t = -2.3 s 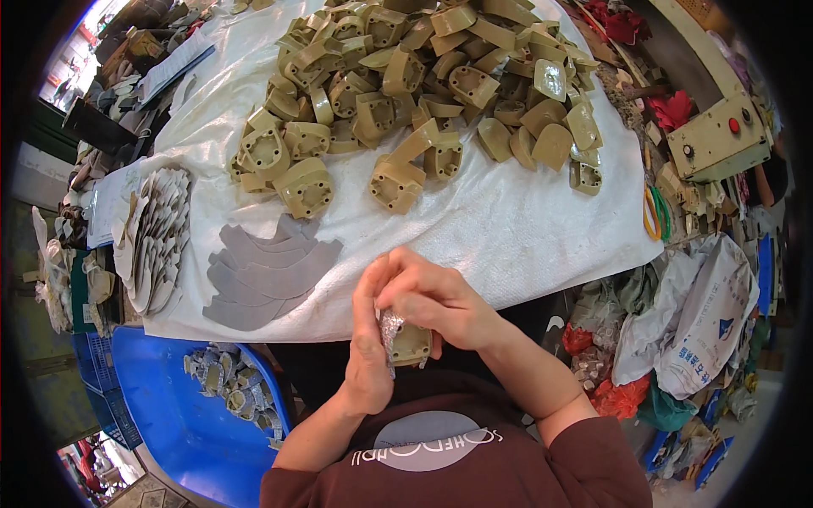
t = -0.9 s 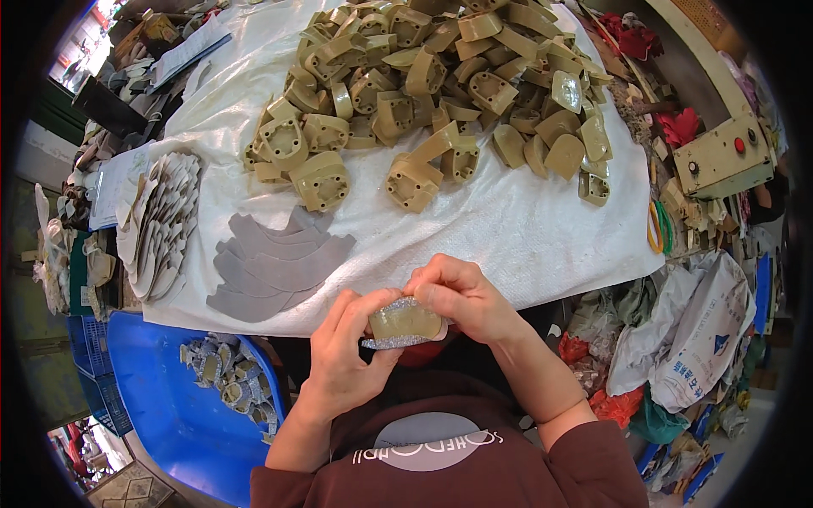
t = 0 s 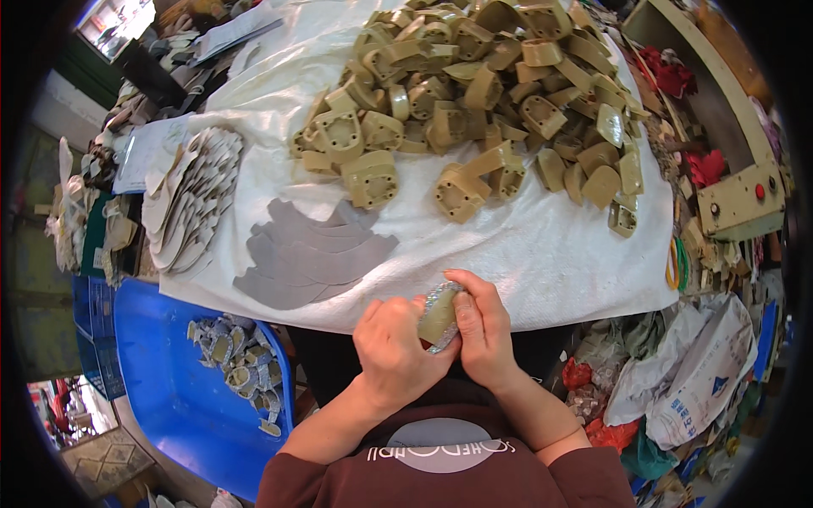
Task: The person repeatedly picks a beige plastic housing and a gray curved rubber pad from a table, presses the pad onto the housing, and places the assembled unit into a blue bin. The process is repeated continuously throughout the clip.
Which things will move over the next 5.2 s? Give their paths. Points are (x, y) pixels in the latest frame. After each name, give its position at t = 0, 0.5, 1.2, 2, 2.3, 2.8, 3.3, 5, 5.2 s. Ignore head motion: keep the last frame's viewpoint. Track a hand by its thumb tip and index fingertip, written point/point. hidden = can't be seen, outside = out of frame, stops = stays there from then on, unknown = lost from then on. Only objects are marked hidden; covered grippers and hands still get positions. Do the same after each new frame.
beige housing wrapped in gray pad: (438, 316) (239, 356) (245, 351) stops
beige plastic housing: (507, 177) (507, 177) (507, 177) (507, 177) (507, 185) (529, 191) (514, 274) (460, 310) (451, 331)
gray curved pad: hidden (353, 237) (456, 205) (403, 256) (401, 262) (399, 275) (398, 284) (440, 315) (436, 300)
left hand: (449, 320)/(421, 308) (255, 361)/(223, 350) (330, 317)/(319, 275) (392, 262)/(419, 239) (392, 264)/(419, 243) (394, 288)/(411, 255) (381, 291)/(412, 272) (436, 313)/(436, 299) (444, 321)/(429, 322)
right hand: (453, 303)/(444, 271) (383, 273)/(369, 261) (441, 268)/(438, 261) (490, 180)/(518, 164) (501, 178)/(512, 169) (528, 199)/(525, 176) (500, 288)/(541, 248) (450, 325)/(450, 298) (440, 352)/(437, 322)

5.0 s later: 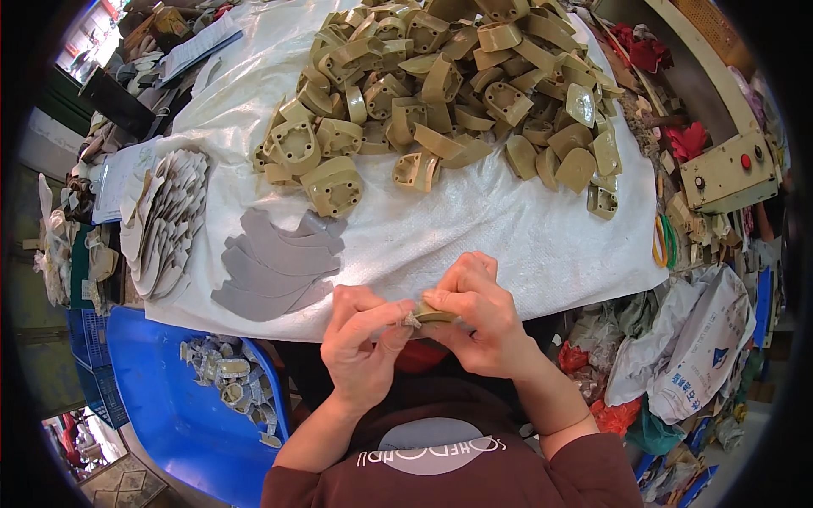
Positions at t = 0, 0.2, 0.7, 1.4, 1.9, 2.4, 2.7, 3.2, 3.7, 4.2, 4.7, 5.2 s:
beige plastic housing: (432, 314) (425, 335) (381, 314) (417, 320) (423, 330) (423, 318) (425, 316) (441, 315) (417, 336) (407, 328) (401, 316) (415, 321)
gray curved pad: (412, 320) (407, 306) (397, 274) (422, 306) (434, 324) (425, 320) (424, 322) (423, 304) (411, 314) (397, 303) (384, 303) (406, 308)
left hand: (409, 318)/(407, 304) (418, 325)/(403, 327) (387, 334)/(377, 338) (421, 341)/(419, 339) (424, 339)/(415, 346) (426, 325)/(414, 321) (435, 330)/(420, 321) (432, 359)/(425, 325) (404, 330)/(404, 268) (385, 317)/(378, 266) (343, 319)/(364, 251) (398, 345)/(383, 258)
right hand: (427, 328)/(421, 301) (418, 356)/(410, 328) (426, 351)/(432, 312) (452, 322)/(427, 309) (434, 337)/(417, 292) (426, 326)/(432, 309) (432, 319)/(442, 307) (444, 344)/(446, 270) (421, 341)/(419, 300) (422, 333)/(396, 300) (442, 323)/(420, 269) (431, 318)/(417, 305)

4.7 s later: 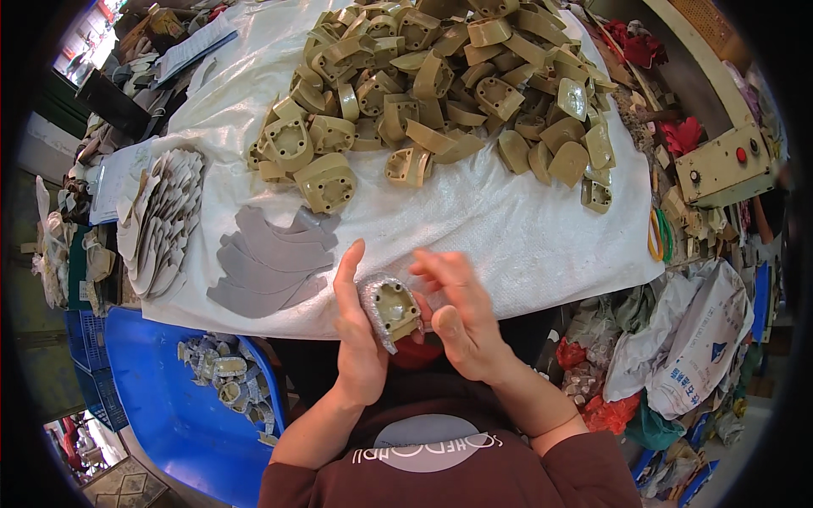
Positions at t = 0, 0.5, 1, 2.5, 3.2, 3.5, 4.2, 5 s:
beige plastic housing: (394, 310) (408, 314) (420, 304) (342, 315) hidden hidden hidden hidden
gray curved pad: (377, 297) (399, 302) (429, 310) (347, 314) hidden hidden hidden hidden
beige plastic housing: (460, 147) (460, 147) (460, 147) (460, 147) (460, 147) (460, 147) (465, 146) (488, 239)
gray curved pad: hidden hidden hidden hidden (288, 242) (317, 197) (338, 267) (355, 279)
left hand: (335, 313)/(357, 246) (390, 338)/(375, 253) (432, 338)/(394, 267) (355, 319)/(315, 302) (262, 323)/(252, 306) (284, 298)/(278, 273) (322, 264)/(361, 236) (342, 285)/(372, 256)
right hand: (435, 315)/(413, 263) (424, 312)/(410, 299) (429, 321)/(426, 287) (374, 315)/(370, 268) (320, 255)/(315, 258) (350, 227)/(351, 223) (461, 159)/(467, 135) (483, 222)/(488, 214)

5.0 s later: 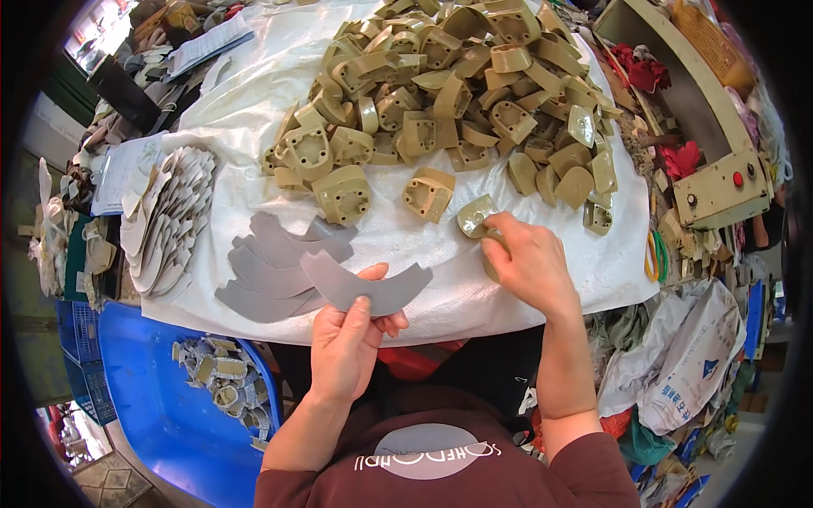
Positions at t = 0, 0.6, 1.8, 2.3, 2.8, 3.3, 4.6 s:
beige plastic housing: (495, 258) (461, 329) (412, 313) (428, 330) (406, 319) (424, 342) (418, 331)
gray curved pad: (368, 291) (385, 301) (398, 311) (410, 334) (429, 282) (449, 311) (412, 326)
left hand: (356, 296)/(385, 269) (368, 311)/(395, 282) (389, 325)/(392, 301) (419, 332)/(408, 327) (408, 340)/(407, 338) (425, 363)/(422, 359) (414, 330)/(404, 322)
right hand: (491, 241)/(496, 233) (454, 329)/(485, 307) (434, 329)/(422, 313) (428, 346)/(419, 321) (418, 349)/(421, 318) (477, 299)/(448, 300) (438, 328)/(425, 300)

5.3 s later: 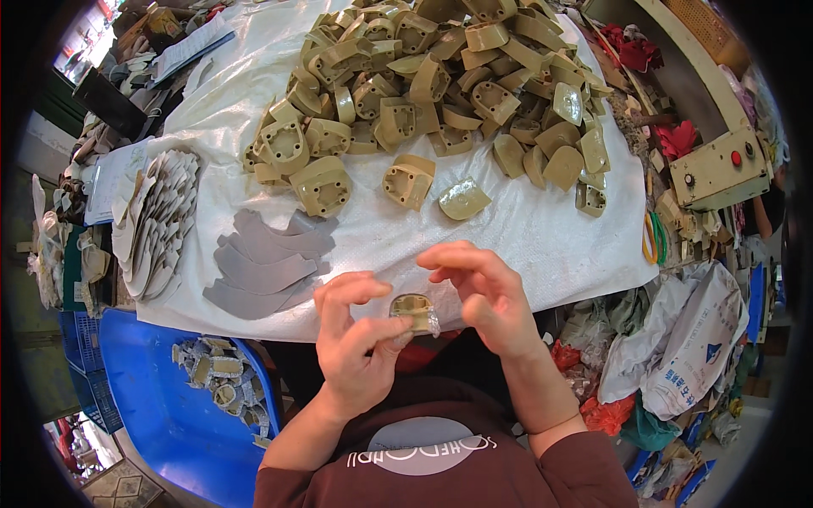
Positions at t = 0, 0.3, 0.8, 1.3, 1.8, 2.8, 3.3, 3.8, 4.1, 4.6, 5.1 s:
beige plastic housing: (412, 314) (431, 309) (412, 340) (390, 327) (382, 305) (406, 318) (393, 313) (204, 376) (190, 378) hidden hidden
gray curved pad: (426, 316) (414, 320) (401, 321) (380, 301) (366, 300) (410, 321) (397, 317) (204, 376) (190, 378) hidden hidden
gray curved pad: hidden hidden hidden hidden hidden hidden hidden hidden (271, 249) (415, 197) (340, 288)
left hand: (418, 331)/(408, 325) (405, 358)/(403, 297) (375, 328)/(394, 266) (363, 314)/(361, 260) (357, 326)/(348, 246) (418, 325)/(390, 295) (407, 315)/(378, 296) (217, 377)/(186, 370) (257, 341)/(245, 322) (285, 318)/(286, 283) (330, 291)/(356, 260)
right hand: (449, 319)/(432, 275) (426, 342)/(432, 259) (401, 326)/(393, 312) (406, 330)/(380, 293) (404, 322)/(402, 264) (427, 284)/(406, 284) (408, 297)/(395, 272) (312, 286)/(301, 271) (302, 273)/(296, 269) (433, 230)/(436, 213) (473, 208)/(486, 190)

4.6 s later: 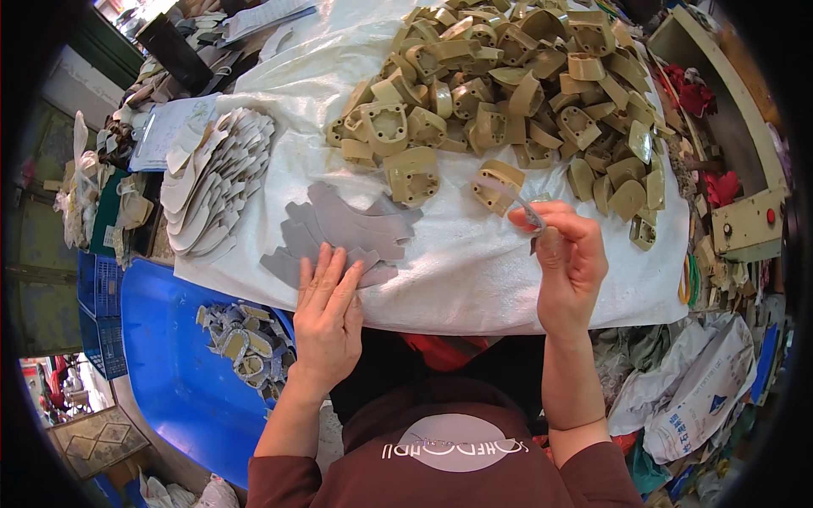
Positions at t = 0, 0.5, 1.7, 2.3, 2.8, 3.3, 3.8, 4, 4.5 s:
glossy beige plastic housing: (540, 213) (540, 214) (477, 312) (474, 299) (483, 318) (456, 298) (474, 333) (478, 319) (472, 321)
gray curved pad: (518, 203) (419, 277) (433, 290) (456, 296) (463, 324) (480, 260) (495, 309) (485, 307) (486, 324)
left hand: (347, 298)/(357, 264) (411, 279)/(438, 253) (435, 307)/(461, 280) (441, 310)/(449, 291) (474, 322)/(466, 315) (442, 316)/(448, 316) (461, 350)/(466, 352) (465, 341)/(473, 340) (466, 328)/(457, 330)
right hand: (529, 237)/(535, 222) (546, 223)/(561, 209) (476, 314)/(491, 309) (490, 321)/(482, 304) (474, 338)/(477, 316) (467, 334)/(482, 301) (526, 299)/(495, 293) (519, 311)/(488, 306) (496, 321)/(478, 295)

